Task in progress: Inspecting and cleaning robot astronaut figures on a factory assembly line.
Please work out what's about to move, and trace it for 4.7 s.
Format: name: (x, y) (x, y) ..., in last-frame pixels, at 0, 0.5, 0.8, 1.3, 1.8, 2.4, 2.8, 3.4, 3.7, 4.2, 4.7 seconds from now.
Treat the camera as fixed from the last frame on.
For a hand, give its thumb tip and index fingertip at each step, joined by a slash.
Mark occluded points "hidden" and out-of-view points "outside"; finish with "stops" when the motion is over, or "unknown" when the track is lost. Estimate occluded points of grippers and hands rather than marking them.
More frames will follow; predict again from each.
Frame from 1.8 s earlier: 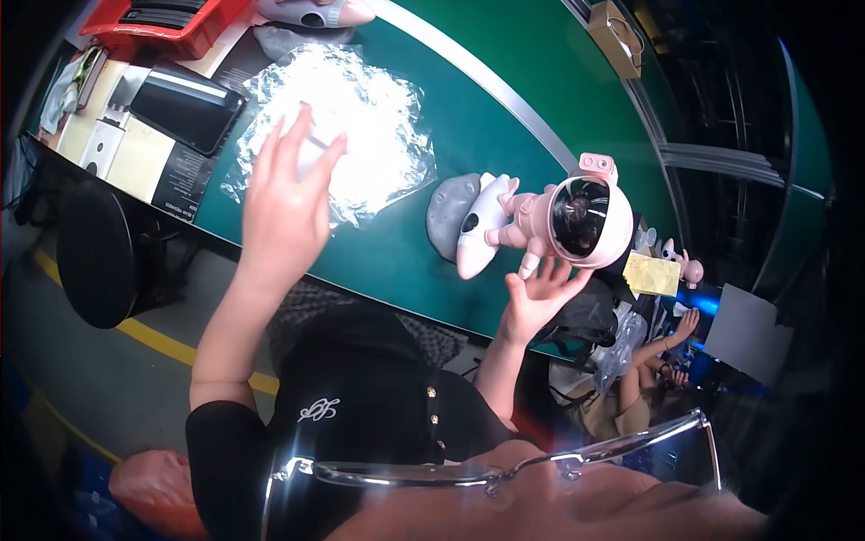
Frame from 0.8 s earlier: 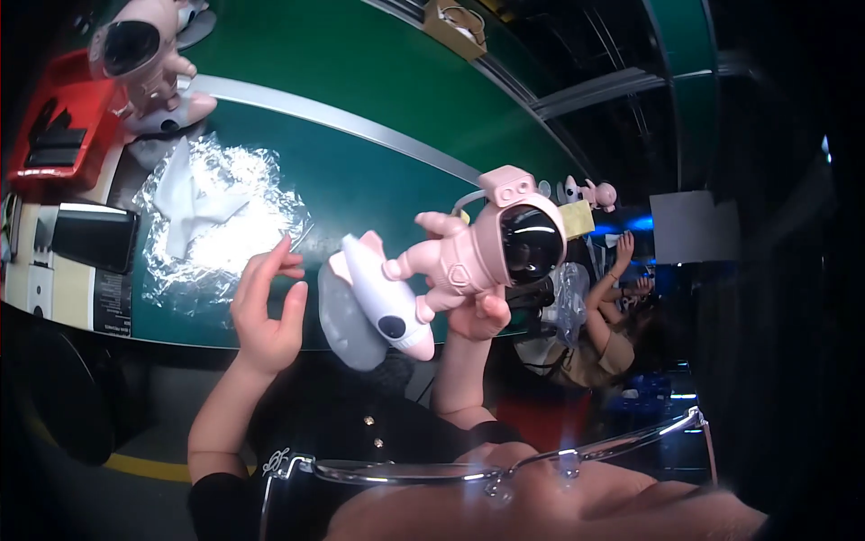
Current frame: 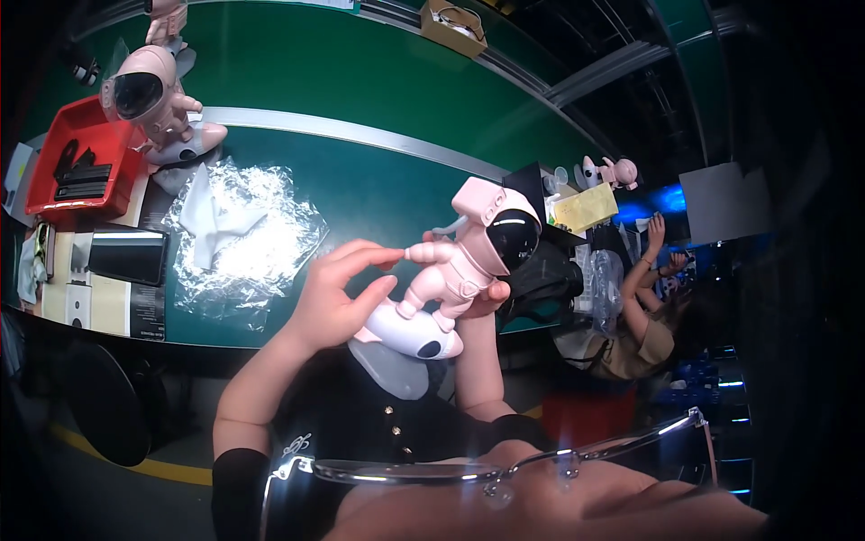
pink astronaut figure on rocket: (446, 281) (465, 180) (436, 96) (403, 52) (406, 61) stops
left hand: (389, 282)/(399, 254) (336, 248)/(336, 229) (334, 256)/(336, 242) (333, 254)/(334, 238) (331, 247)/(331, 233) (314, 233)/(320, 223) (302, 228)/(306, 216) (299, 223)/(304, 213) (247, 213)/(246, 200) (295, 204)/(298, 191) (303, 230)/(309, 215)
right hand: (498, 289)/(447, 215) (481, 197)/(502, 151) (445, 100)/(491, 79) (401, 46)/(443, 40) (335, 318)/(312, 255) (414, 434)/(411, 389) (346, 400)/(337, 377) (358, 254)/(361, 236) (347, 247)/(347, 233) (358, 235)/(359, 232) (383, 244)/(383, 240)

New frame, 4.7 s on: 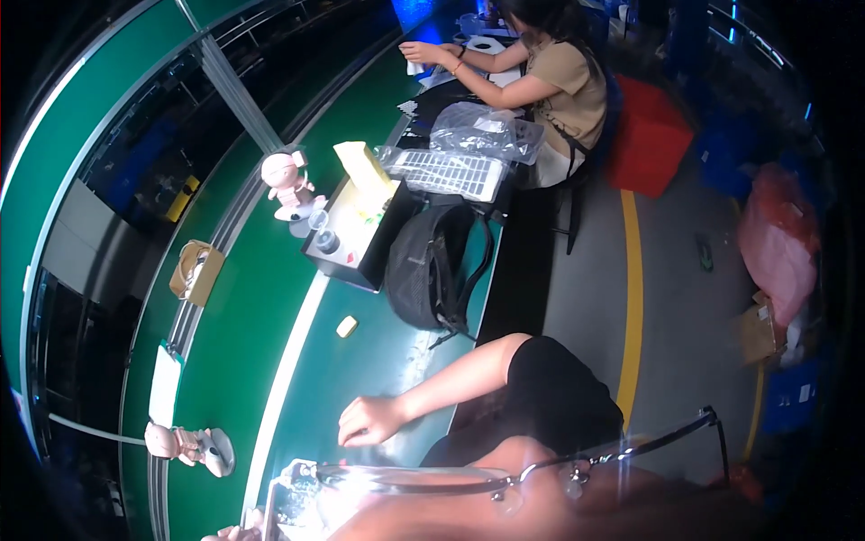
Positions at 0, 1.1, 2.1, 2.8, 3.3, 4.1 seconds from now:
pink astronaut figure on rocket: (292, 191) (292, 191) (247, 329) (297, 472) (315, 464) (329, 434)
left hand: (338, 476)/(327, 471) (359, 447)/(348, 441) (337, 460)/(318, 455) (362, 445)/(279, 461) outside/(259, 521) (380, 477)/(317, 489)
right hand: (349, 445)/(347, 443) (319, 357)/(314, 340) (249, 320)/(251, 273) (364, 457)/(280, 396) (352, 453)/(292, 412) (299, 357)/(288, 370)

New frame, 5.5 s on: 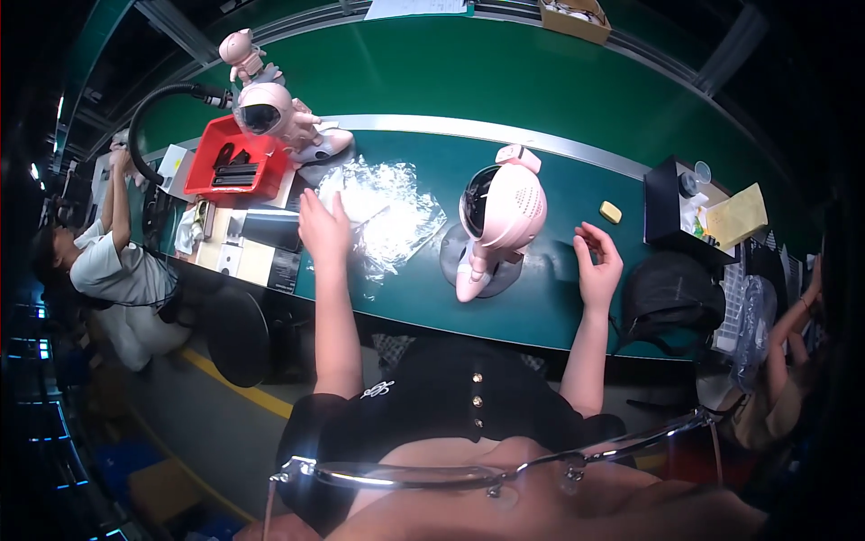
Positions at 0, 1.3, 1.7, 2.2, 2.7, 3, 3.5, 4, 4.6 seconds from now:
white wiping cloth: (362, 214) (367, 208) (337, 196) (411, 279) (534, 222) (546, 215) (519, 158) (565, 184) (525, 237)
left hand: (341, 196)/(312, 190) (328, 176)/(323, 168) (291, 179)/(292, 173) (381, 289)/(385, 264) (486, 266)/(482, 229) (486, 276)/(485, 233) (490, 282)/(493, 246) (495, 282)/(493, 237) (504, 279)/(496, 222)
right hand: (579, 238)/(584, 225) (432, 314)/(431, 294) (362, 294)/(372, 249) (393, 310)/(388, 286) (526, 266)/(526, 250) (551, 230)/(550, 227) (541, 182)/(519, 156) (586, 196)/(577, 176) (510, 282)/(507, 273)

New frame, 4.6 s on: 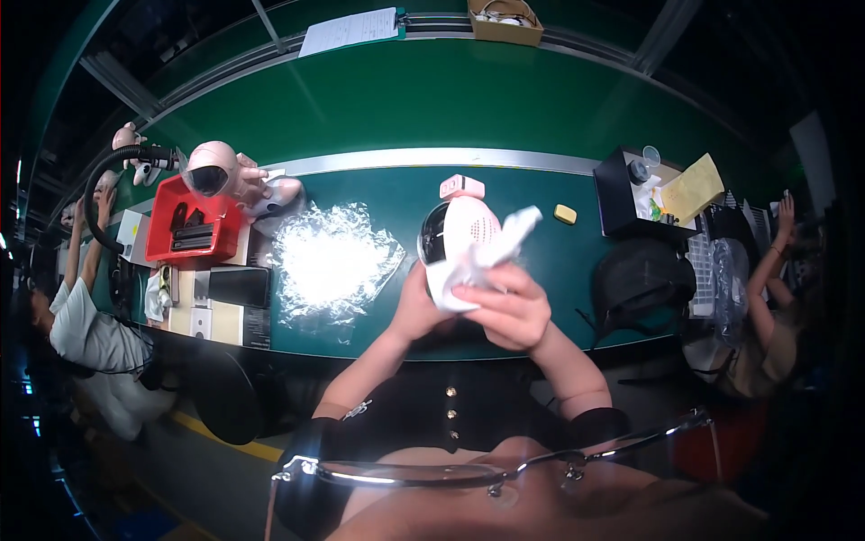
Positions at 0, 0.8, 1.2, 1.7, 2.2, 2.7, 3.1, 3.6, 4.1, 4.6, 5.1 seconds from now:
pink astronaut figure on rocket: (457, 248) (475, 245) (498, 247) (486, 258) (498, 243) (498, 238) (490, 246) (492, 242) (509, 252) (524, 273) (527, 271)
white wiping cloth: (484, 260) hidden hidden (462, 345) (452, 270) (446, 251) (457, 314) (523, 295) (474, 340) hidden hidden
left hand: (471, 302)/(452, 246) (467, 333)/(415, 258) (475, 328)/(416, 254) (440, 348)/(429, 312) (467, 307)/(451, 261) (473, 278)/(478, 239) (447, 343)/(448, 312) (467, 366)/(473, 345) (442, 333)/(431, 302) (441, 341)/(436, 328) (434, 341)/(425, 343)
right hand: (477, 307)/(472, 301) (479, 289)/(472, 273) (476, 261)/(466, 253) (472, 345)/(457, 338) (464, 324)/(468, 315) (458, 319)/(461, 311) (482, 321)/(474, 315) (527, 295)/(529, 284) (490, 331)/(478, 316) (507, 332)/(499, 305) (476, 328)/(462, 283)

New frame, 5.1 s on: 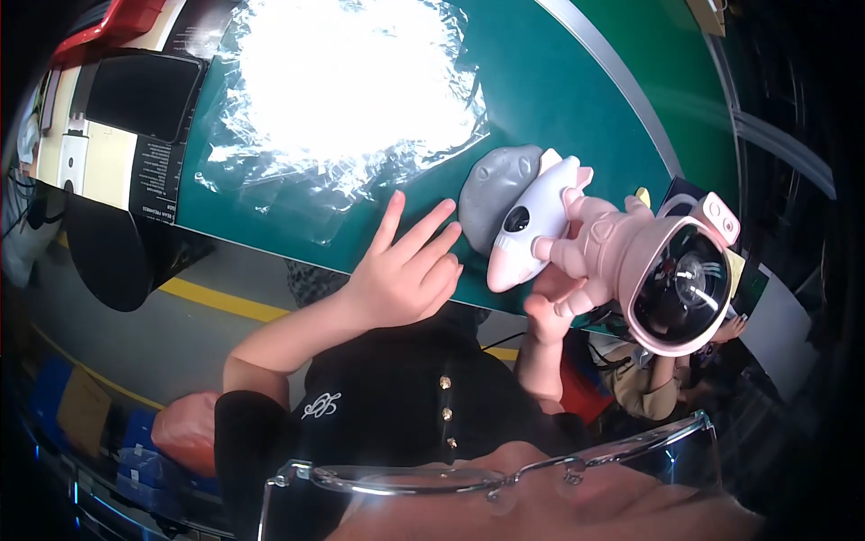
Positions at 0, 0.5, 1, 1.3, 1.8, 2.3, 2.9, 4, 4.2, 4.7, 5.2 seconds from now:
pink astronaut figure on rocket: (601, 250) (636, 241) (633, 294) (630, 293) (632, 311) (624, 328) (560, 194) (573, 238) (578, 242) stops
left hand: (452, 268)/(439, 265) (468, 283)/(474, 247) (466, 310)/(468, 297) (466, 303)/(467, 290) (467, 303)/(469, 293) (467, 301)/(468, 292) (461, 255)/(460, 251) stops
right hand: (517, 282)/(522, 206) (599, 291)/(595, 194) (599, 356)/(563, 276) (559, 361)/(522, 274) (586, 363)/(559, 287) (574, 367)/(549, 284) (533, 241)/(527, 193) (483, 265)/(489, 263) (480, 267)/(487, 265) (486, 268)/(495, 264) (487, 267)/(494, 264)

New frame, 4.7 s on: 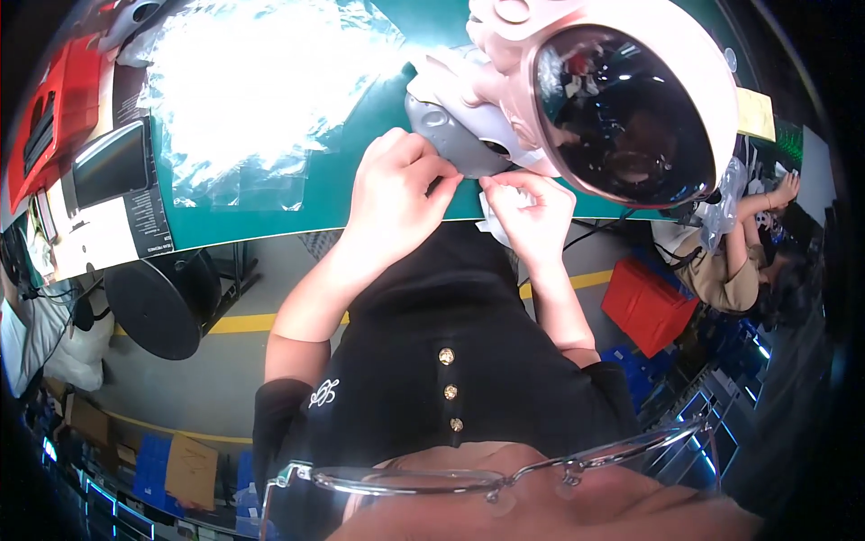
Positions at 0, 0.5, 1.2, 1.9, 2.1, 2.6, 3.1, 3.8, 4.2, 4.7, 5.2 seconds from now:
pink astronaut figure on rocket: (568, 105) (566, 105) (566, 105) (566, 107) (562, 105) (556, 106) (525, 107) (513, 76) (513, 76) (499, 73) (462, 74)
white wiping cloth: (501, 214) (500, 213) (498, 211) (501, 211) (494, 210) (498, 209) (501, 208) (552, 171) (531, 205) (502, 210) (477, 203)
right hand: (485, 179)/(495, 173) (486, 178)/(494, 174) (486, 181)/(495, 176) (492, 177)/(500, 174) (483, 180)/(489, 176) (485, 177)/(494, 172) (485, 177)/(494, 173) (562, 174)/(568, 162) (533, 169)/(539, 171) (495, 178)/(509, 179) (472, 174)/(486, 180)

